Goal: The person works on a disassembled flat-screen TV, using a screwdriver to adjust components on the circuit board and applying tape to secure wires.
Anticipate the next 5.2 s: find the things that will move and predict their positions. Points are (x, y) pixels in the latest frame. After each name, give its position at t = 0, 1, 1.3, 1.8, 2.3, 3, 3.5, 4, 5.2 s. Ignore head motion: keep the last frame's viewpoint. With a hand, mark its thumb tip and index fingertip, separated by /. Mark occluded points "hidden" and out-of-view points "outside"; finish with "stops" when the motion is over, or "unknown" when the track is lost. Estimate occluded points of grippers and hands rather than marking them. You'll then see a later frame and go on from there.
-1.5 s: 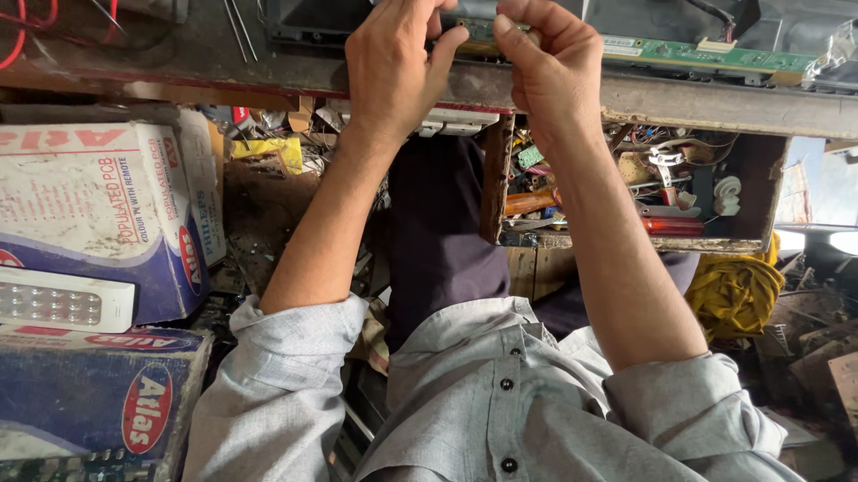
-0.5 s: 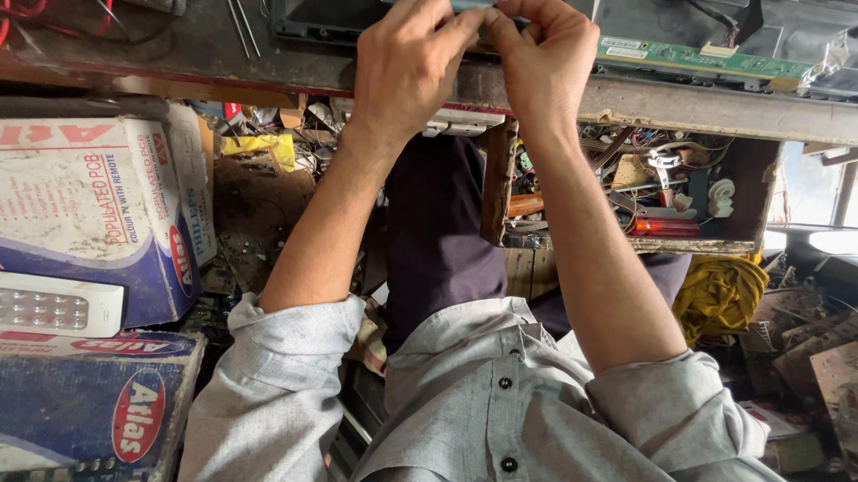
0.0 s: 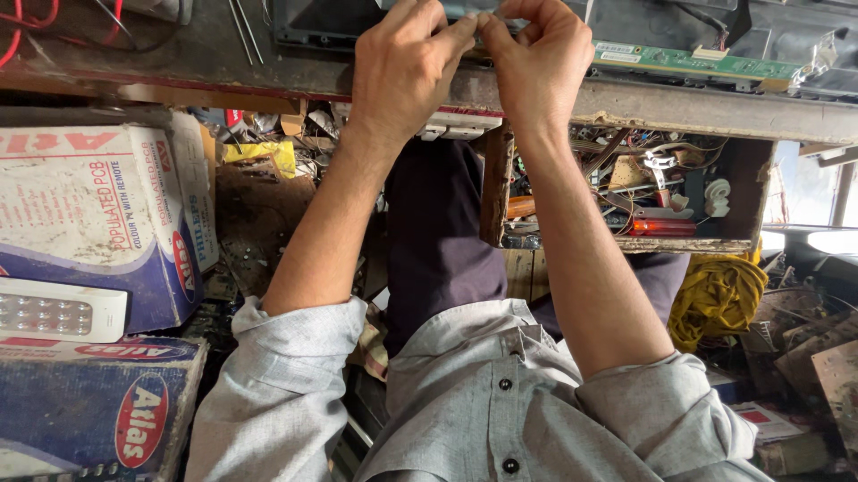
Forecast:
strip of clear tape: (473, 11) (484, 17) (478, 14) (472, 15) (490, 24) hidden hidden hidden hidden
left hand: (472, 32)/(472, 17) (471, 39)/(470, 17) (471, 41)/(469, 16) (465, 49)/(466, 20) (472, 44)/(468, 20) (487, 22)/outside (758, 82)/(757, 80) (775, 61)/(804, 46) (785, 68)/(808, 51)
right hand: (488, 15)/(503, 17) (514, 30)/(506, 6) (487, 35)/(491, 13) (488, 41)/(480, 1) (546, 107)/(553, 68) (665, 295)/(680, 273) (813, 113)/(839, 94) (793, 85)/(808, 64) (786, 86)/(813, 62)

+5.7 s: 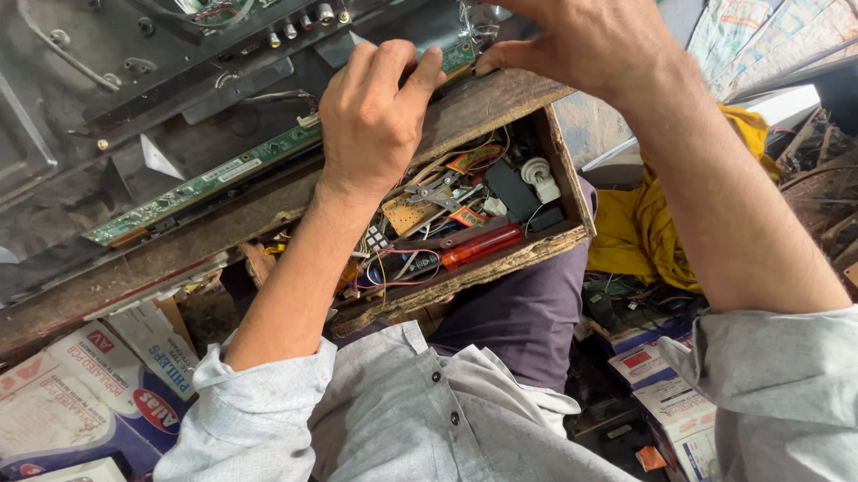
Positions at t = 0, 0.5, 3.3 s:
left hand: (442, 72)/(440, 46) (441, 118)/(408, 65) outside

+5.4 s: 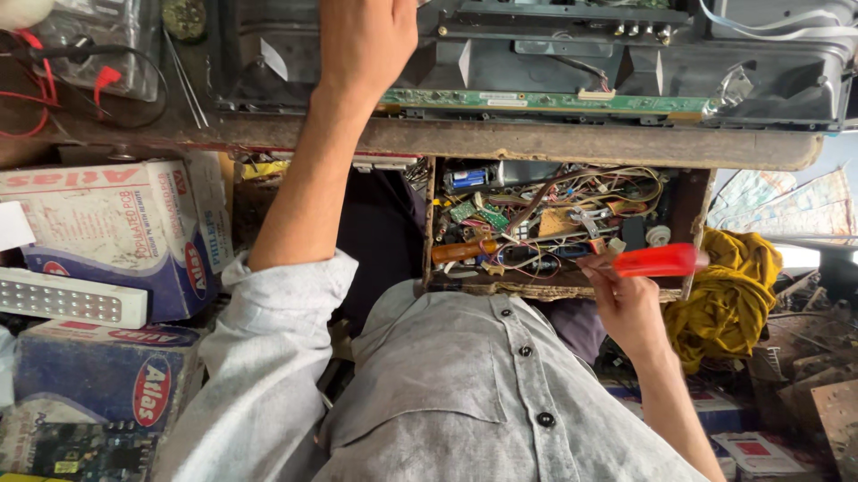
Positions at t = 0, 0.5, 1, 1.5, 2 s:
red-handled screwdriver: (635, 264) (768, 293) (809, 314) (821, 308) (817, 310)
right hand: (594, 272)/(593, 265) (661, 274)/(688, 275) (725, 273)/(755, 279) (739, 258)/(766, 267) (732, 260)/(765, 269)

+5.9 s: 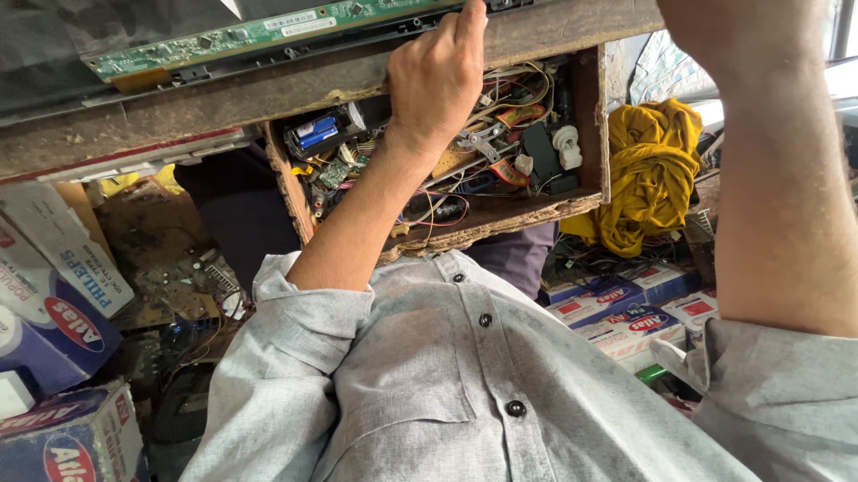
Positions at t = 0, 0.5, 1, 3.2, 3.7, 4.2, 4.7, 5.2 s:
red-handled screwdriver: hidden outside (770, 25) (763, 98) (765, 131) (787, 146) (799, 136) outside
small metal screw: hidden hidden hidden hidden (519, 39) (527, 63) (531, 61) hidden
left hand: (480, 18)/outside (495, 4)/outside outside outside (486, 42)/(500, 30) (501, 63)/(517, 53) (501, 70)/(509, 52) (461, 29)/(466, 3)

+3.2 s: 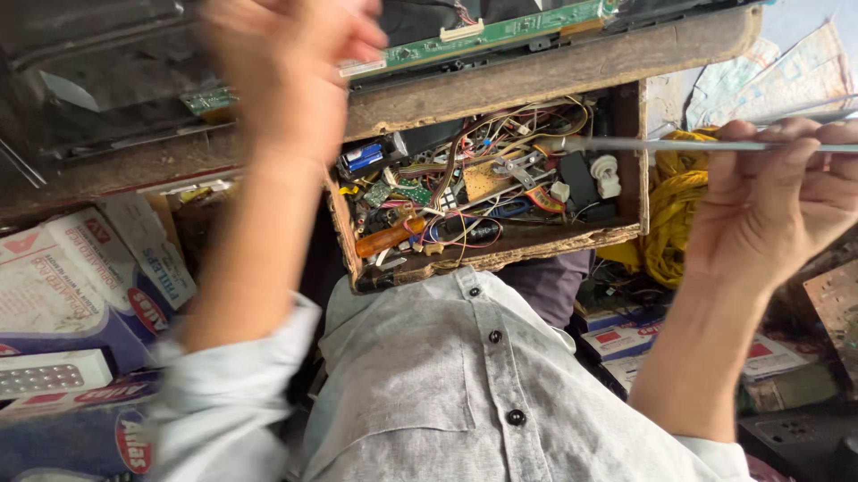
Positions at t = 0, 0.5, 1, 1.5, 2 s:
red-handled screwdriver: (791, 146) (793, 179) (813, 197) (823, 188) (584, 36)
small metal screw: hidden (546, 84) (553, 106) (556, 105) hidden
left hand: outside/(355, 2) (515, 86)/(529, 76) (530, 104)/(545, 95) (527, 112)/(537, 95) (494, 72)/(500, 50)
right hand: (793, 142)/(804, 139) (749, 157)/(763, 160) (746, 177)/(784, 177) (768, 164)/(803, 157) (773, 20)/(760, 47)

